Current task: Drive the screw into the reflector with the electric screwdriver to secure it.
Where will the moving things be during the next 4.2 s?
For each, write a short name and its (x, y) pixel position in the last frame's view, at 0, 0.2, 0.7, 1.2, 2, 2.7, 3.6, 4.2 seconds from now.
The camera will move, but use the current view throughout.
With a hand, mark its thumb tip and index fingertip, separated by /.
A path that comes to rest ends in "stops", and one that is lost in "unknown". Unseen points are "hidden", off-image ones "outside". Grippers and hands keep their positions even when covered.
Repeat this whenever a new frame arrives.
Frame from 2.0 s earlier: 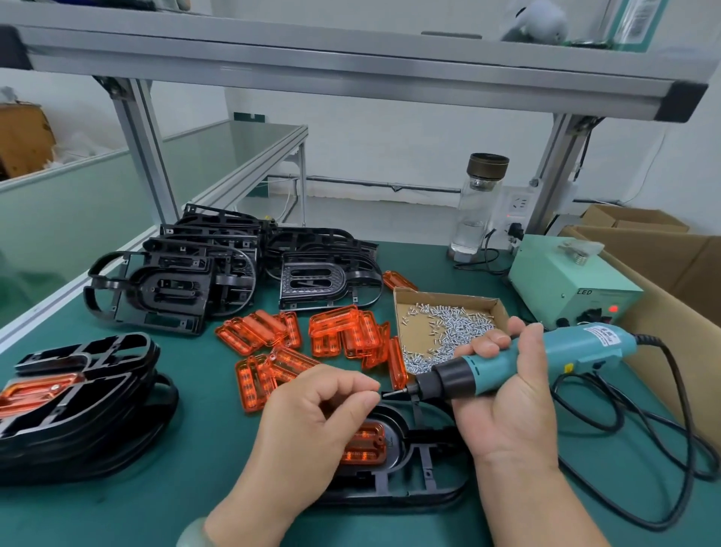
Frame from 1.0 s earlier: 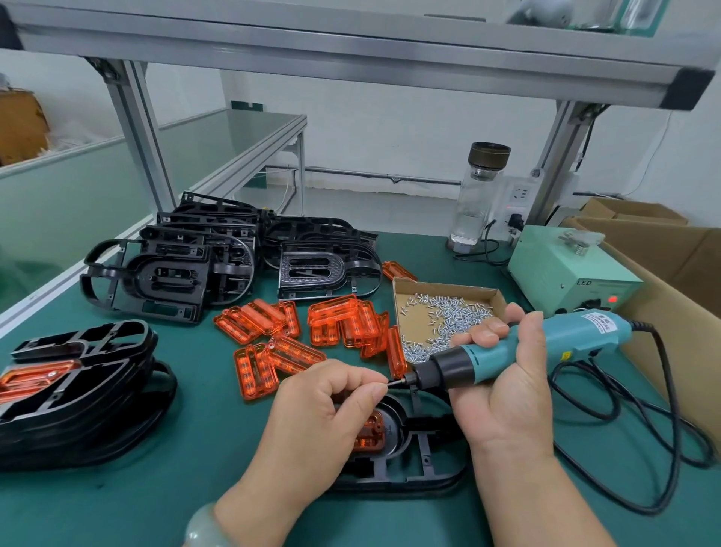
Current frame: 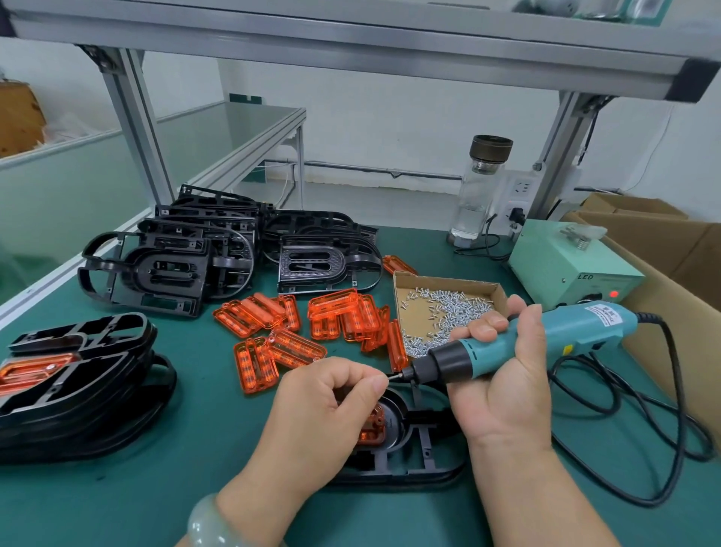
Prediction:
teal electric screwdriver: (525, 342) (521, 341) (526, 340) (528, 341) (548, 332) (548, 316) (488, 275) (475, 270)
small silver screw: (390, 377) (386, 376) (376, 381) (382, 379) (396, 396) (401, 418) (397, 426) (397, 428)
left hand: (380, 373)/(384, 395) (378, 370)/(377, 400) (384, 389)/(394, 377) (373, 382)/(382, 393) (381, 417)/(384, 415) (382, 416)/(390, 406) (383, 409)/(392, 399) (382, 409)/(395, 404)
right hand: (530, 303)/(516, 297) (522, 302)/(511, 297) (529, 301)/(518, 294) (529, 302)/(517, 295) (524, 296)/(524, 298) (494, 300)/(503, 287) (414, 297)/(425, 271) (404, 308)/(414, 292)

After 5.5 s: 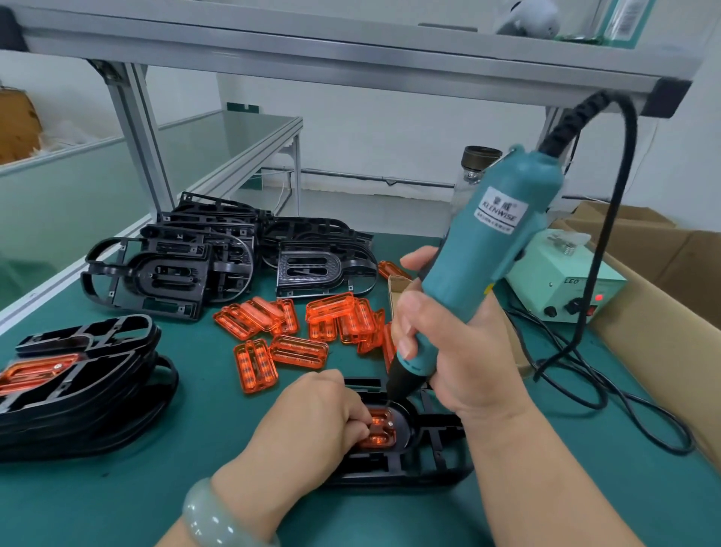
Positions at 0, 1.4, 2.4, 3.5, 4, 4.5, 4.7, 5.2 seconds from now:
teal electric screwdriver: (471, 262) (517, 331) (524, 334) (514, 356) (513, 356) (519, 354) (518, 356) (528, 351)
left hand: (377, 408)/(387, 403) (420, 336)/(418, 332) (348, 305)/(352, 294) (366, 383)/(374, 388) (368, 382)/(377, 397) (378, 395)/(381, 383) (373, 394)/(379, 397) (340, 435)/(340, 379)
right hand: (397, 299)/(401, 267) (479, 315)/(479, 305) (491, 315)/(493, 304) (511, 315)/(507, 323) (509, 315)/(503, 321) (517, 315)/(509, 317) (518, 317)/(511, 316) (515, 312)/(509, 314)

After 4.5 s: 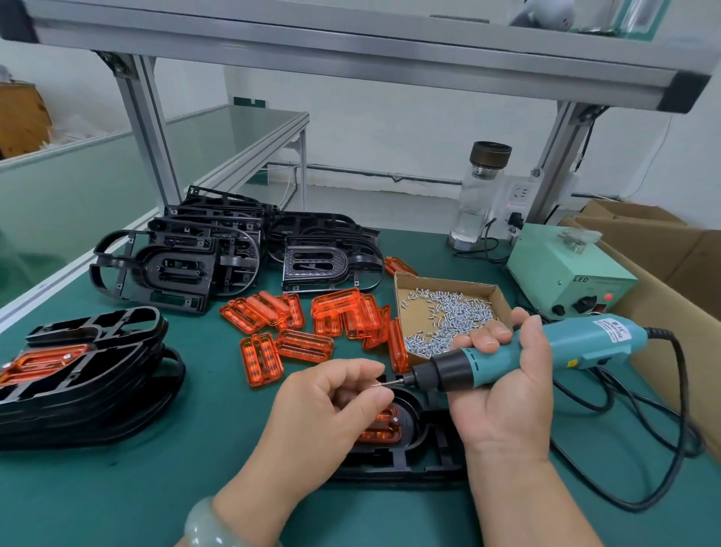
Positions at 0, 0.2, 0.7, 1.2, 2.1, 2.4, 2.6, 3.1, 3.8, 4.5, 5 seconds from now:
teal electric screwdriver: (527, 352) (527, 353) (536, 348) (507, 324) (485, 313) (468, 296) (414, 277) (390, 267) (402, 269) (471, 239) (564, 347)
black base with orange reflector: (392, 433) (392, 433) (392, 432) (391, 433) (391, 444) (392, 442) (389, 443) (388, 445) (388, 445) (401, 443) (408, 442)
small silver screw: (382, 383) (384, 385) (382, 389) (361, 409) (353, 421) (350, 424) stops
left hand: (384, 390)/(387, 378) (379, 389)/(385, 392) (346, 429)/(345, 374) (359, 431)/(356, 386) (356, 450)/(352, 416) (356, 450)/(353, 414) (358, 448)/(365, 416) (364, 449)/(358, 423) (365, 448)/(364, 434) (360, 444)/(362, 409) (360, 439)/(366, 412)
right hand: (526, 313)/(518, 314) (528, 314)/(520, 313) (524, 309)/(518, 311) (460, 299)/(468, 301) (430, 300)/(437, 294) (403, 298)/(412, 288) (353, 300)/(361, 280) (333, 309)/(334, 289) (334, 327)/(338, 308) (394, 272)/(400, 248) (536, 304)/(540, 315)

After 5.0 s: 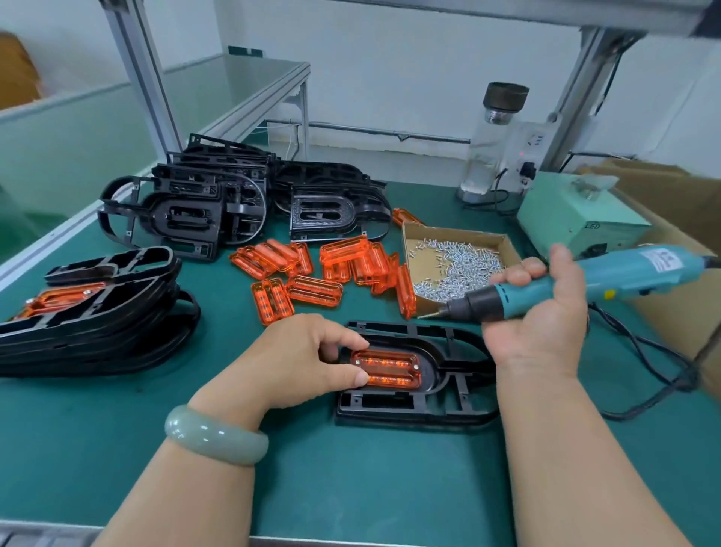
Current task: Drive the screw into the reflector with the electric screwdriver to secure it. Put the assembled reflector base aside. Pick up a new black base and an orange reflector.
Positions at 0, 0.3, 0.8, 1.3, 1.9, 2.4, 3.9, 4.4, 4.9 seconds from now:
teal electric screwdriver: (572, 284) (572, 284) (589, 293) (573, 293) (559, 294) (554, 295) (542, 281) (537, 280) (543, 279)
black base with orange reflector: (415, 376) (414, 376) (420, 379) (348, 400) (136, 431) (51, 404) (80, 331) stops
black plastic base: (164, 218) (164, 218) (164, 218) (164, 218) (164, 218) (164, 218) (187, 217) (198, 218) (238, 177)
left hand: (370, 372)/(375, 348) (386, 321)/(389, 313) (448, 426)/(453, 319) (395, 436)/(405, 359) (204, 467)/(254, 359) (114, 438)/(165, 376) (185, 163)/(216, 158) (195, 181)/(212, 175) (231, 129)/(229, 120)
right hand: (547, 243)/(550, 254) (551, 250)/(549, 249) (583, 260)/(588, 257) (568, 259)/(574, 254) (553, 260)/(562, 254) (549, 260)/(554, 255) (528, 254)/(527, 244) stops

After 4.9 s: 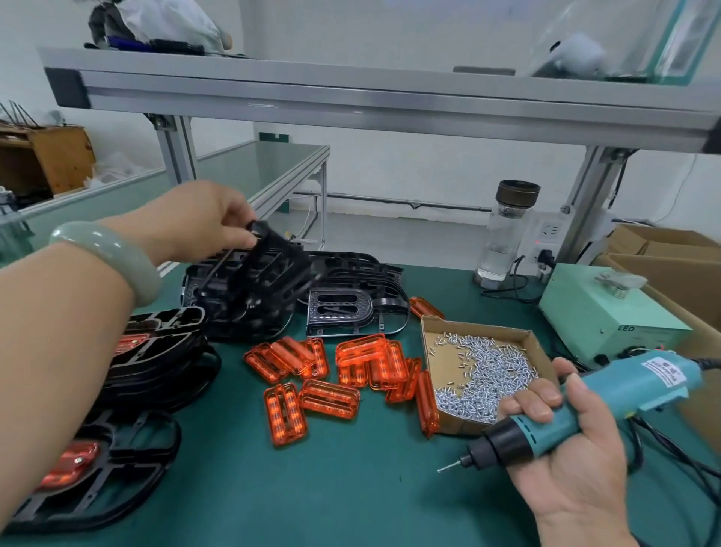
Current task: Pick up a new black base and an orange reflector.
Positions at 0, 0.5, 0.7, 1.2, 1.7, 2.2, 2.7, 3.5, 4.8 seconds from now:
teal electric screwdriver: (586, 411) (589, 416) (602, 420) (615, 417) (608, 419) (608, 415) (587, 414) (582, 419) (582, 421)
black plastic base: (259, 282) (349, 302) (355, 358) (350, 461) (354, 486) (385, 503) (367, 494) stops
orange reflector: (285, 414) (285, 414) (285, 414) (285, 414) (285, 414) (285, 414) (286, 407) (356, 396) (333, 400)
left hand: (257, 240)/(255, 233) (281, 287)/(290, 301) (279, 361)/(287, 338) (284, 475)/(277, 438) (349, 497)/(335, 439) (400, 511)/(404, 443) (286, 366)/(286, 358) (333, 410)/(339, 370) (310, 388)/(321, 389)
right hand: (565, 377)/(563, 363) (569, 378)/(566, 364) (584, 376)/(583, 369) (606, 376)/(605, 370) (601, 377)/(599, 372) (601, 375)/(596, 365) (583, 378)/(578, 367) (575, 381)/(567, 367) (576, 384)/(568, 371)

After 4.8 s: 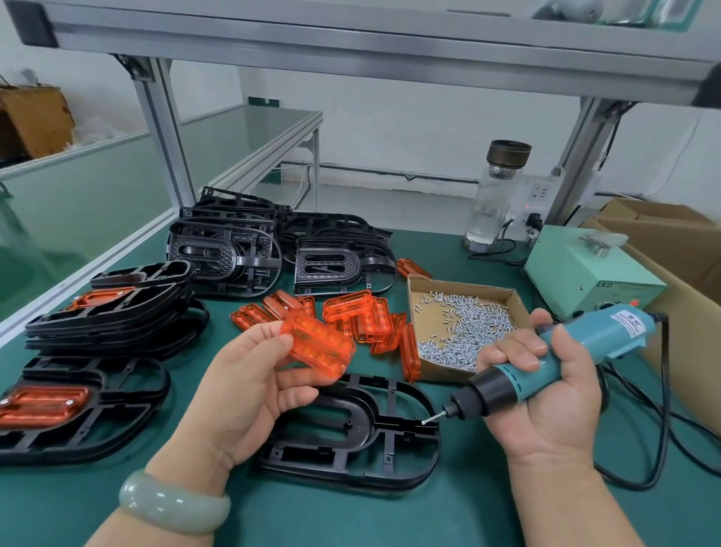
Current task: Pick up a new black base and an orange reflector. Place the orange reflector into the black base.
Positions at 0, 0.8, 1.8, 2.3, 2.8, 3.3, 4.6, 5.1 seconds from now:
black plastic base: (349, 431) (349, 431) (349, 431) (349, 431) (349, 431) (364, 436) (388, 434) (388, 434)
orange reflector: (317, 344) (318, 353) (325, 398) (328, 415) (326, 421) (338, 429) (355, 429) hidden
left hand: (295, 336)/(305, 336) (322, 359)/(321, 317) (326, 372)/(327, 384) (335, 393)/(340, 393) (322, 418)/(335, 410) (331, 424)/(348, 415) (375, 381)/(377, 384) (453, 343)/(478, 333)
right hand: (549, 327)/(542, 316) (542, 328)/(538, 318) (540, 325)/(533, 314) stops

